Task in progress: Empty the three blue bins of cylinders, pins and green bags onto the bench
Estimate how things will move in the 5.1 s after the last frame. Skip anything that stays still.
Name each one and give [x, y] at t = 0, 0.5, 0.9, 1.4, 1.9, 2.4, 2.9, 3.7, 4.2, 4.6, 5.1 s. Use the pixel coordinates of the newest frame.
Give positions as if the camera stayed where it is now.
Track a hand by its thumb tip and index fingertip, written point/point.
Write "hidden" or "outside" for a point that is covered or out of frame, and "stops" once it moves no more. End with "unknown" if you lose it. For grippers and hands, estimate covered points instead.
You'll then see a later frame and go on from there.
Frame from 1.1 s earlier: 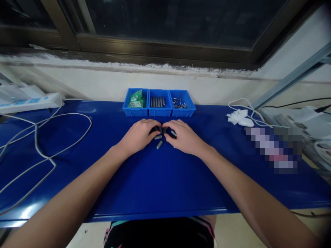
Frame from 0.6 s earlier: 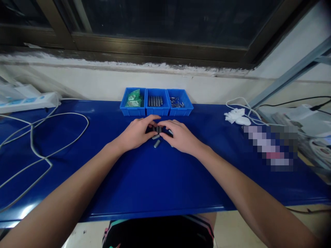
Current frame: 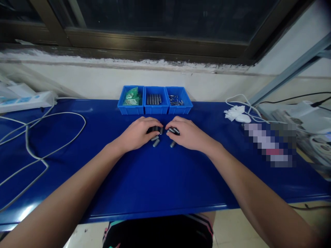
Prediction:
left hand: [159, 131]/[164, 128] [161, 132]/[165, 130] [161, 133]/[165, 131] [160, 134]/[163, 130] [160, 136]/[161, 129] [160, 135]/[162, 130] [159, 135]/[162, 130] [158, 136]/[161, 131] [157, 135]/[160, 130] [151, 136]/[156, 128] [153, 135]/[157, 129]
right hand: [167, 132]/[164, 130] [171, 135]/[164, 129] [168, 134]/[163, 130] [165, 133]/[162, 131] [168, 136]/[159, 127] [169, 134]/[161, 125] [170, 133]/[166, 130] [164, 134]/[164, 134] [161, 135]/[162, 133] [163, 135]/[160, 127] [163, 134]/[159, 130]

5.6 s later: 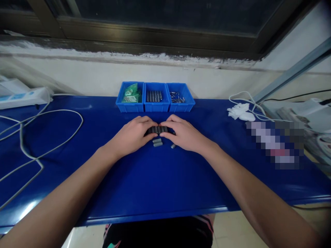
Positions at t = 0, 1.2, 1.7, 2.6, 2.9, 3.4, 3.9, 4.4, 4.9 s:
grey metal cylinder: [158, 144] [158, 144] [158, 144] [158, 144] [158, 146] [145, 148] [135, 131] [138, 132] [141, 131]
grey metal cylinder: [157, 141] [157, 141] [157, 141] [157, 141] [156, 143] [142, 145] [138, 130] [142, 131] [145, 130]
grey metal cylinder: [173, 145] [173, 145] [173, 145] [173, 145] [173, 145] [173, 146] [178, 145] [183, 144] [180, 129]
grey metal cylinder: hidden [176, 136] hidden hidden [176, 129] stops
left hand: [156, 135]/[158, 128] [156, 134]/[156, 124] [156, 134]/[158, 127] [158, 143]/[158, 139] [156, 146]/[161, 146] [143, 150]/[141, 148] [139, 131]/[134, 129] [141, 140]/[141, 124] [143, 134]/[145, 129]
right hand: [161, 134]/[158, 128] [170, 129]/[170, 124] [170, 133]/[168, 128] [176, 131]/[173, 129] [175, 131]/[172, 128] [168, 152]/[179, 147] [169, 145]/[182, 145] [182, 150]/[187, 145] [180, 134]/[181, 130]

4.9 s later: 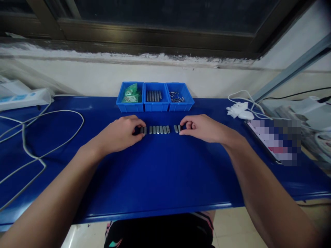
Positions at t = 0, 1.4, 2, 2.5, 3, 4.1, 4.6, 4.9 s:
grey metal cylinder: [142, 130] [147, 131] [143, 131] [138, 131] [154, 122] hidden hidden hidden
left hand: [143, 133]/[145, 128] [158, 134]/[159, 124] [149, 137]/[156, 127] [140, 136]/[145, 126] [155, 126]/[152, 101] [149, 138]/[141, 130] [148, 137]/[144, 131] [146, 136]/[143, 131]
right hand: [180, 132]/[180, 129] [165, 136]/[162, 125] [162, 135]/[159, 128] [163, 135]/[160, 117] [155, 127]/[151, 116] [166, 102]/[163, 97] [165, 104]/[164, 98] [148, 90]/[156, 89]

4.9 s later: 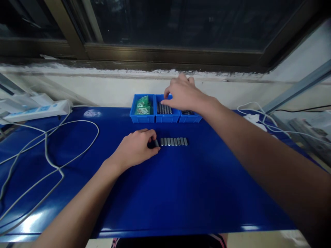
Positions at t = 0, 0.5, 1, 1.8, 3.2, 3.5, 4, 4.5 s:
grey metal cylinder: [156, 143] [165, 133] [168, 134] [161, 105] [159, 106] [159, 105] [159, 104] hidden
left hand: [157, 147]/[154, 142] [169, 142]/[164, 130] [172, 141]/[168, 126] [163, 129]/[162, 128] [163, 129]/[163, 129] [164, 130]/[163, 129] [166, 145]/[164, 134] [163, 146]/[163, 135]
right hand: [160, 103]/[168, 102] [169, 140]/[163, 131] [171, 139]/[166, 133] [164, 110]/[160, 106] [159, 107]/[160, 108] [160, 105]/[159, 106] [160, 103]/[159, 104] [166, 87]/[163, 91]

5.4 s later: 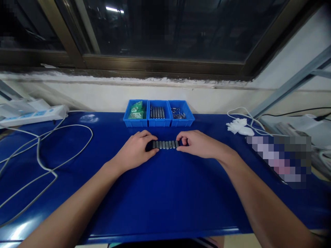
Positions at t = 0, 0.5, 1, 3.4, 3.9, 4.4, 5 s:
grey metal cylinder: [177, 144] [158, 108] [157, 109] hidden hidden hidden hidden
grey metal cylinder: [154, 145] [154, 145] [154, 145] [154, 145] [155, 144] [149, 138] [157, 137]
left hand: [157, 149]/[158, 140] [157, 149]/[158, 140] [157, 150]/[159, 140] [156, 148]/[158, 138] [155, 148]/[159, 138] [153, 143]/[154, 133] [159, 142]/[155, 128]
right hand: [178, 149]/[178, 145] [158, 112]/[158, 110] [157, 113]/[156, 109] unknown

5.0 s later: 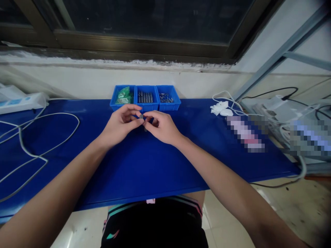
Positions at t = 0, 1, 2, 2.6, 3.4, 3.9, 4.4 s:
grey metal cylinder: [142, 118] [141, 119] [151, 91] [147, 93] hidden hidden hidden
left hand: [144, 122]/[141, 111] [146, 120]/[142, 112] [145, 122]/[145, 118] [146, 127]/[148, 123] stops
right hand: [143, 124]/[141, 120] [144, 125]/[140, 117] [152, 96]/[150, 92] [146, 96]/[149, 95] [136, 112]/[135, 111] [158, 203]/[151, 200] unknown

